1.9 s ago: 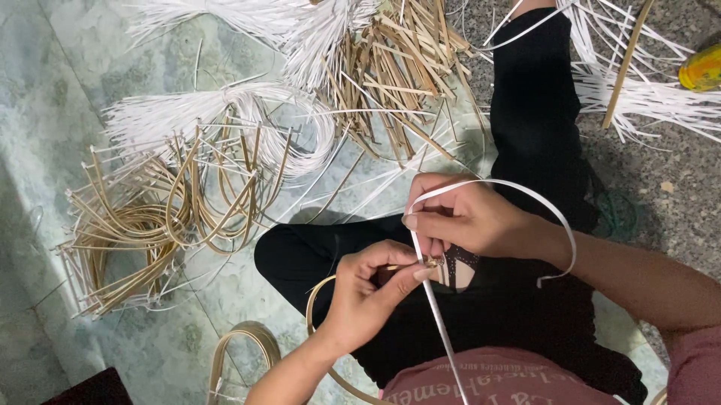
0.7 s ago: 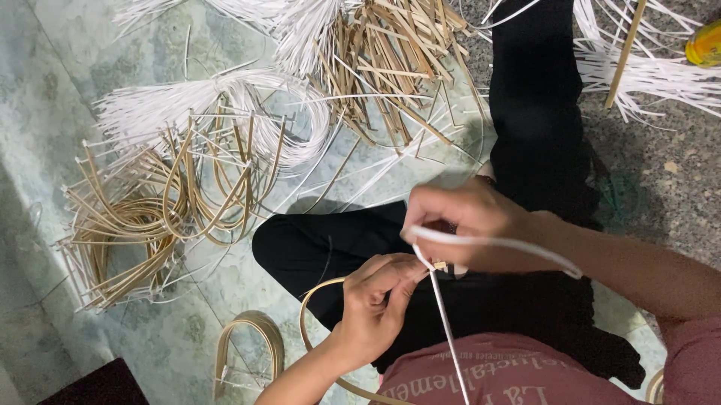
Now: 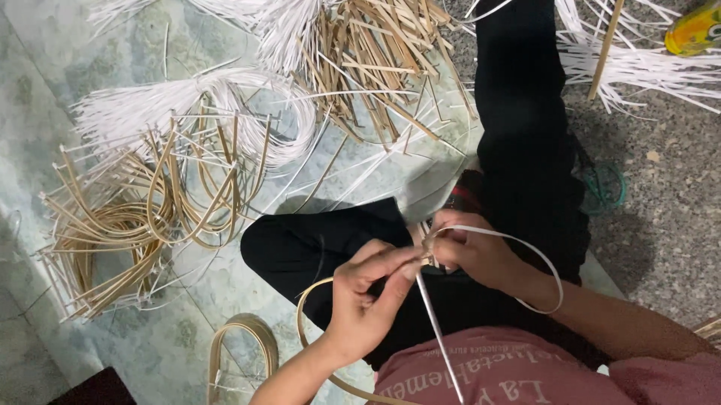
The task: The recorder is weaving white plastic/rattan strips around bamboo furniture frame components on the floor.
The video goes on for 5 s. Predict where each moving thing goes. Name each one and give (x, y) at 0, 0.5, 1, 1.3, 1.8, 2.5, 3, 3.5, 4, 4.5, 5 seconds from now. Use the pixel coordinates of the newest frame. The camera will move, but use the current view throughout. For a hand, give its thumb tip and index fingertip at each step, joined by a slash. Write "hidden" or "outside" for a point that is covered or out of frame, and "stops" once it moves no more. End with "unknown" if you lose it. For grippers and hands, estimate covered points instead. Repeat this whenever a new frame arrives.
U-shaped bamboo frame with white crossbar: (333, 378) (332, 377) (329, 380) (323, 383) (319, 382) (318, 397) (313, 390) (325, 386) (320, 376) (313, 375) (313, 373)
white plastic binding strip: (530, 247) (554, 262) (566, 267) (572, 264) (433, 259) (407, 283) (535, 305) (534, 286) (415, 214) (412, 225) (497, 282)
left hand: (410, 267)/(416, 250) (418, 268)/(412, 266) (410, 268)/(420, 256) (406, 272)/(412, 264) (405, 274)/(412, 267) (395, 299)/(404, 288) (383, 271)/(397, 253) (402, 222)/(413, 209) (394, 218)/(404, 202) (393, 246)/(412, 223) (386, 239)/(396, 224)
right hand: (430, 243)/(436, 248) (443, 260)/(452, 267) (454, 257)/(461, 269) (460, 249)/(462, 247) (435, 268)/(432, 257) (418, 296)/(407, 300) (450, 251)/(455, 269) (418, 225)/(402, 209) (419, 223)/(406, 201) (415, 225)/(411, 237) (445, 226)/(460, 244)

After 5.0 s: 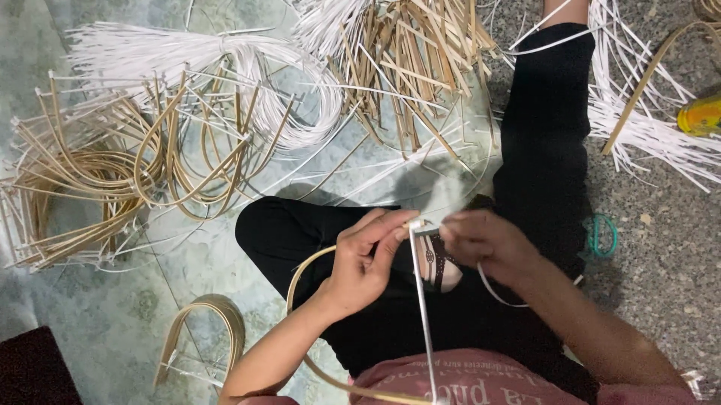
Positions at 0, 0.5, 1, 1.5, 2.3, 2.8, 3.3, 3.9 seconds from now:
U-shaped bamboo frame with white crossbar: (309, 360) (318, 358) (312, 331) (316, 326) (309, 348) (305, 347) (340, 316) (317, 359)
white plastic binding strip: (493, 292) (568, 271) (451, 241) (441, 222) (426, 192) (461, 240) (434, 189) (404, 204)
left hand: (403, 232)/(416, 219) (409, 216)/(421, 202) (382, 187)/(389, 175) (373, 172)/(379, 160) (406, 204)/(418, 193) (412, 215)/(425, 207) (403, 194)/(415, 189) (412, 222)/(424, 208)
right hand: (452, 231)/(462, 251) (434, 220)/(433, 209) (448, 227)/(432, 220) unknown

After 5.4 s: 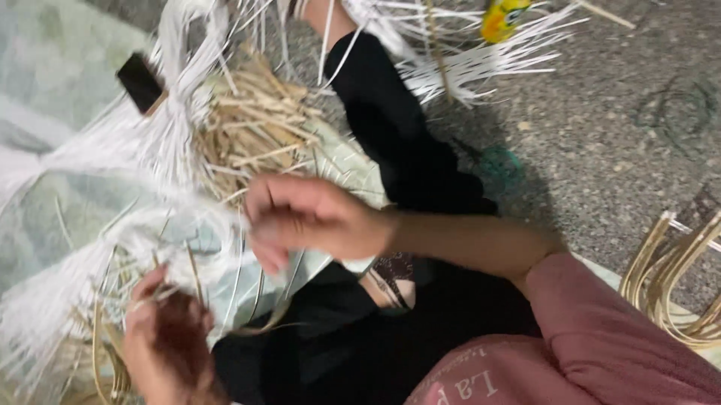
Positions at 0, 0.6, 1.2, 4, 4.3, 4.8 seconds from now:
U-shaped bamboo frame with white crossbar: (231, 332) (197, 266) (191, 209) (193, 316) outside outside
yellow drink bottle: (504, 16) (504, 16) (504, 16) outside (204, 3) (204, 3)
green-handled scissors: (493, 166) (493, 166) (489, 147) (535, 163) stops
left hand: (154, 302)/(172, 275) (158, 263)/(165, 250) (205, 251)/(184, 241) (191, 317)/(172, 310) (194, 346)/(178, 335) (164, 354)/(131, 345)
right hand: (263, 231)/(266, 241) (381, 242)/(378, 240) (491, 147)/(489, 129) outside (414, 146)/(420, 95) (420, 171)/(409, 119)

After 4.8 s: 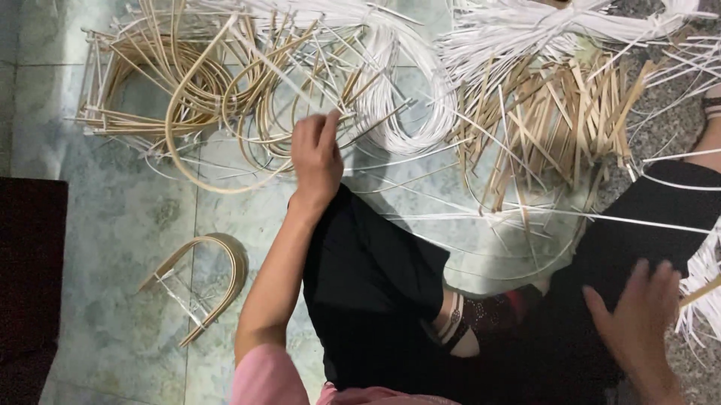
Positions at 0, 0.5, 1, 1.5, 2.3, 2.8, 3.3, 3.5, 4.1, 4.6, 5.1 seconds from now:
U-shaped bamboo frame with white crossbar: (220, 129) (294, 117) stops
long curved bamboo strip: hidden hidden (323, 162) (334, 140) (385, 161) (480, 188) (449, 188) (468, 179) (460, 161) (462, 168) (473, 182)
short flat bamboo stick: hidden hidden hidden hidden hidden (612, 172) (636, 178) (617, 184) (487, 212) (471, 213) (576, 228)
left hand: (327, 137)/(335, 109) (339, 145)/(334, 124) (413, 189)/(415, 174) (423, 178)/(434, 170) (463, 273)/(503, 259) (516, 271)/(533, 262) (495, 258)/(509, 242) (502, 252)/(516, 241) (512, 232)/(501, 220) (517, 234)/(501, 229) (515, 257)/(538, 219)
right hand: (589, 291)/(651, 262) (601, 279)/(638, 263) (607, 274)/(628, 262) (614, 277)/(631, 267) (613, 284)/(629, 272) (592, 205)/(601, 196) (591, 230)/(600, 221) (574, 249)/(583, 247) (526, 277)/(515, 256) (543, 259)/(528, 257) (617, 254)/(613, 244)

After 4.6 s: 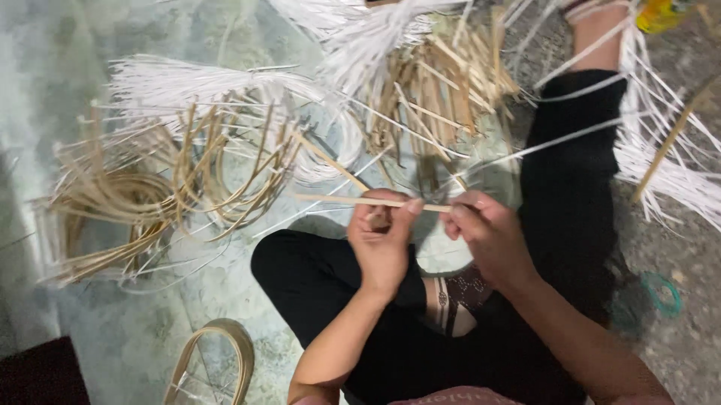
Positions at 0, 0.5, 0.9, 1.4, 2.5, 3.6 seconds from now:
long curved bamboo strip: (344, 171) (348, 180) (382, 189) (359, 195) (346, 205) (262, 251)
short flat bamboo stick: (377, 202) (458, 176) (443, 218) (440, 225) (450, 246) (362, 276)
left hand: (414, 203)/(401, 205) (407, 225)/(414, 185) (435, 239)/(432, 223) (435, 237)/(430, 220) (453, 248)/(444, 227) (398, 280)/(406, 269)
right hand: (457, 212)/(447, 216) (496, 182)/(491, 175) (459, 212)/(458, 202) (450, 230)/(445, 214) (468, 245)/(466, 236) (346, 166)/(346, 163)

